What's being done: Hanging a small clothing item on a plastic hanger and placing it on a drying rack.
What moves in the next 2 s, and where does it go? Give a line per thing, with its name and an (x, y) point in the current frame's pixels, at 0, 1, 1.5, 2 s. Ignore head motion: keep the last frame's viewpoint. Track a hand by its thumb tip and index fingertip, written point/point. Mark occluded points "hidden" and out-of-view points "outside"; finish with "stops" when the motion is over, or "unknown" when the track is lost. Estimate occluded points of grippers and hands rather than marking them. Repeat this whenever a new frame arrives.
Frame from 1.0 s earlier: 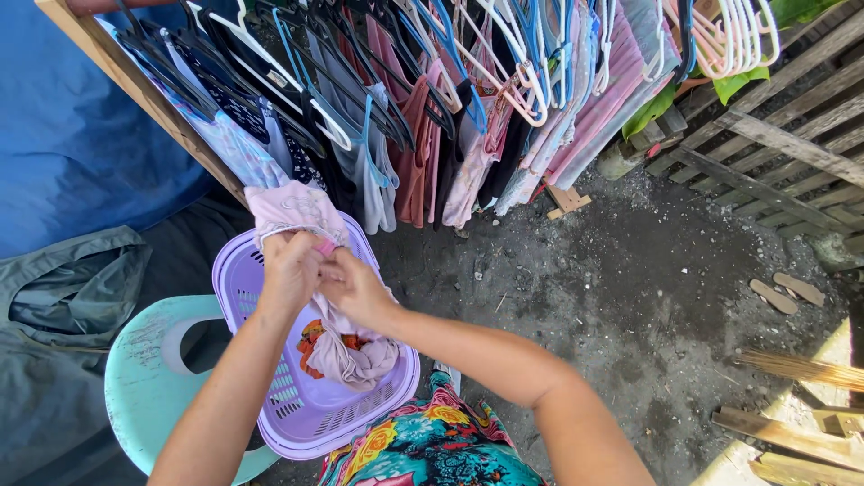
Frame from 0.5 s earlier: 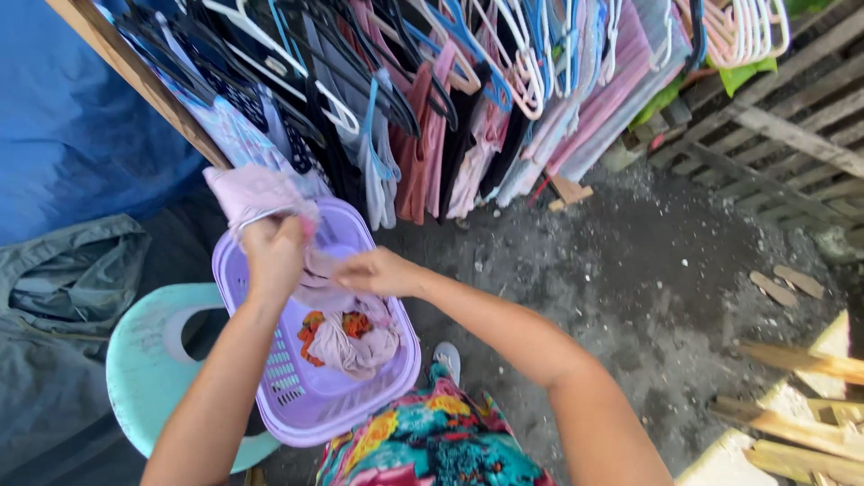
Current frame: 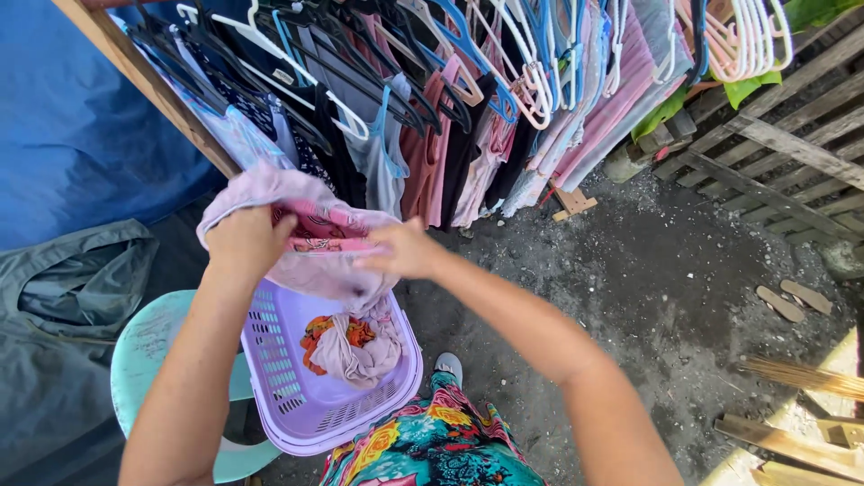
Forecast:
pale pink shorts with bright pink waistband: (308, 250) (277, 170) (260, 231) (370, 309)
right hand: (354, 264)/(368, 252) (431, 130)/(442, 115) (315, 119)/(347, 120) (341, 280)/(337, 276)

